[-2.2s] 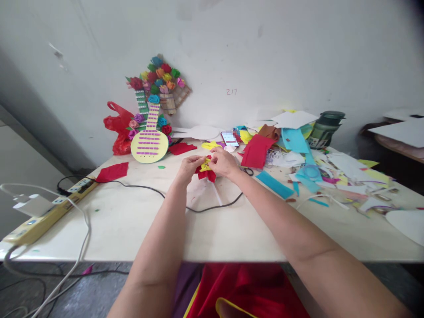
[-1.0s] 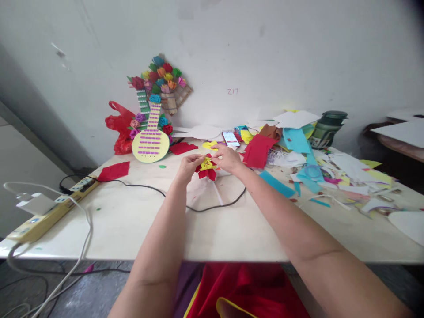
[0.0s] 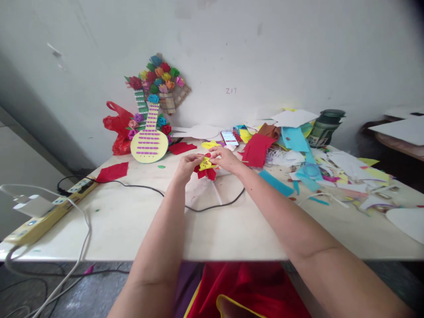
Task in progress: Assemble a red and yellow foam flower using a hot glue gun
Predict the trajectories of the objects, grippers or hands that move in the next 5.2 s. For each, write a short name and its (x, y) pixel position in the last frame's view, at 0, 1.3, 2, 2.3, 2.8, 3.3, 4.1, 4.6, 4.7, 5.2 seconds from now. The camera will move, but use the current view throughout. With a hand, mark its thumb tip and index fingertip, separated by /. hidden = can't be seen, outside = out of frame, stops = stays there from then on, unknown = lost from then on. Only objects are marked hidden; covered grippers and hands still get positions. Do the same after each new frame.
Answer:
red and yellow foam flower: (206, 166) (201, 165) (199, 165) (201, 166) (198, 163) (190, 159) (194, 162) stops
white hot glue gun: (211, 178) (211, 178) (211, 178) (211, 178) (211, 178) (210, 173) (218, 150) (214, 152) stops
thin wooden stick: (217, 157) (218, 158) (228, 157) (227, 159) (212, 159) (193, 153) (196, 150) stops
left hand: (207, 157)/(206, 158) (197, 161)/(200, 156) (197, 158)/(199, 156) (200, 158)/(201, 157) (196, 155)/(195, 155) (189, 151)/(186, 152) (193, 150)/(191, 153) stops
right hand: (211, 160)/(211, 162) (210, 160)/(203, 158) (213, 159)/(204, 159) (213, 159)/(205, 159) (213, 160)/(206, 156) (223, 179)/(215, 169) (216, 159)/(216, 157) (213, 160)/(212, 155) stops

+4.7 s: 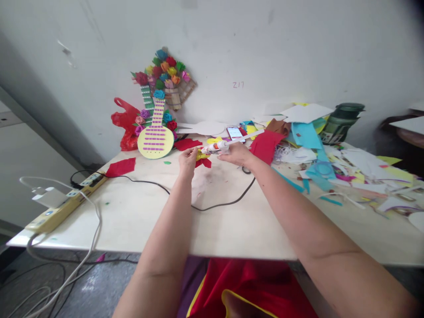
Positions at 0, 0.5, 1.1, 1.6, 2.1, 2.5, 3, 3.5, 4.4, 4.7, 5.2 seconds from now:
red and yellow foam flower: (201, 159) (202, 159) (201, 158) (191, 154) (195, 152) (203, 157) (208, 161) (208, 161) (204, 162) (202, 157) (214, 159)
white hot glue gun: (221, 148) (218, 149) (219, 147) (224, 149) (215, 171) (215, 175) stops
thin wooden stick: (202, 147) (201, 146) (200, 146) (196, 145) (203, 143) (215, 151) (227, 156) (233, 158) (234, 155) (239, 155) (229, 151)
left hand: (199, 146)/(199, 149) (200, 146)/(200, 149) (199, 145)/(198, 149) (186, 145)/(185, 146) (190, 143)/(191, 144) (201, 147)/(201, 148) (207, 152)/(208, 153) (206, 158)/(208, 150) (200, 159)/(203, 152) (198, 156)/(199, 148) (212, 159)/(209, 143)
right hand: (219, 157)/(218, 151) (218, 157)/(218, 152) (218, 156)/(217, 151) (224, 158)/(223, 156) (223, 174)/(217, 166) (218, 154)/(216, 151) (216, 155)/(213, 149) (216, 155)/(211, 154) (217, 156)/(209, 156) (222, 154)/(216, 148) (219, 155)/(221, 157)

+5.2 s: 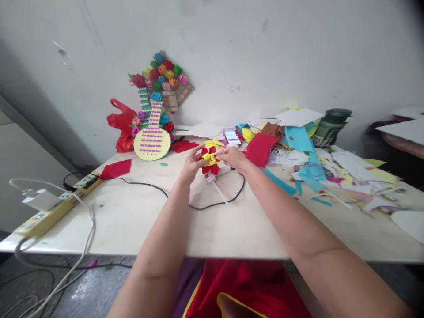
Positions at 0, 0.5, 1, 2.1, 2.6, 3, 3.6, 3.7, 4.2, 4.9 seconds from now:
left hand: (208, 161)/(205, 146) (213, 164)/(205, 150) (208, 156)/(208, 162) (204, 166)/(199, 149) (212, 168)/(209, 161) (212, 166)/(209, 161) (213, 165)/(209, 162) (213, 165)/(209, 162) (212, 166)/(206, 157) (213, 168)/(205, 162)
right hand: (215, 157)/(217, 159) (219, 159)/(219, 161) (216, 163)/(216, 163) (213, 156)/(216, 159) (215, 153)/(223, 159) (216, 161)/(227, 159) (218, 162)/(225, 160) (218, 162)/(225, 161) (219, 162)/(224, 161) (218, 162)/(222, 163)

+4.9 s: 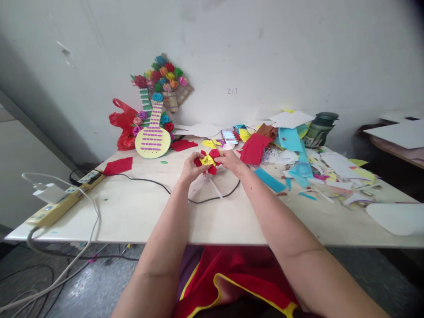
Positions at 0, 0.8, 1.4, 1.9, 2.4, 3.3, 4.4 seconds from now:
thin wooden stick: hidden hidden (217, 153) (219, 157) (223, 150) (241, 150) (240, 150)

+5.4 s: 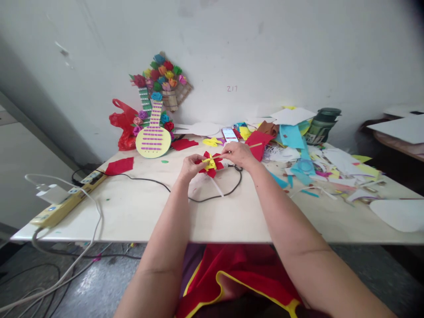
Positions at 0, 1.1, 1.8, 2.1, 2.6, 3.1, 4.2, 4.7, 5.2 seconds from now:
red and yellow foam flower: (211, 163) (207, 159) (209, 162) (209, 161) (203, 156) (210, 158) (210, 166) (208, 164) (207, 165)
thin wooden stick: (238, 151) (223, 153) (222, 153) (222, 153) (218, 151) (223, 146) (219, 150) (218, 152) (217, 154)
left hand: (210, 162)/(206, 161) (200, 157)/(199, 150) (207, 163)/(205, 151) (210, 164)/(205, 150) (205, 157)/(199, 152) (211, 161)/(207, 155) (208, 156)/(205, 159) stops
right hand: (221, 155)/(222, 156) (217, 156)/(227, 157) (217, 157)/(225, 158) (217, 156)/(223, 159) (217, 150)/(218, 153) (216, 149)/(227, 154) (213, 156)/(221, 160) stops

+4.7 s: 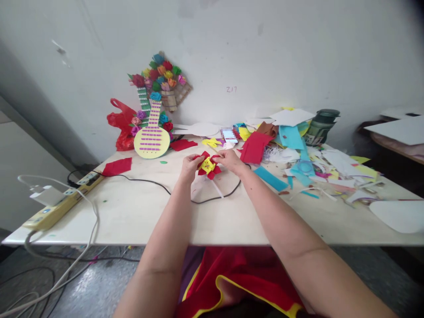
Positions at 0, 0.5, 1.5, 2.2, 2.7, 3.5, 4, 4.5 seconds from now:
red and yellow foam flower: (208, 165) (206, 166) (206, 172) (208, 172) (206, 170) (204, 173) stops
right hand: (213, 159)/(220, 162) (212, 157)/(219, 162) (211, 157)/(212, 163) (214, 160)/(217, 162) (216, 159)/(217, 161) (213, 159)/(213, 163) (212, 160)/(207, 159) (213, 161)/(205, 159)

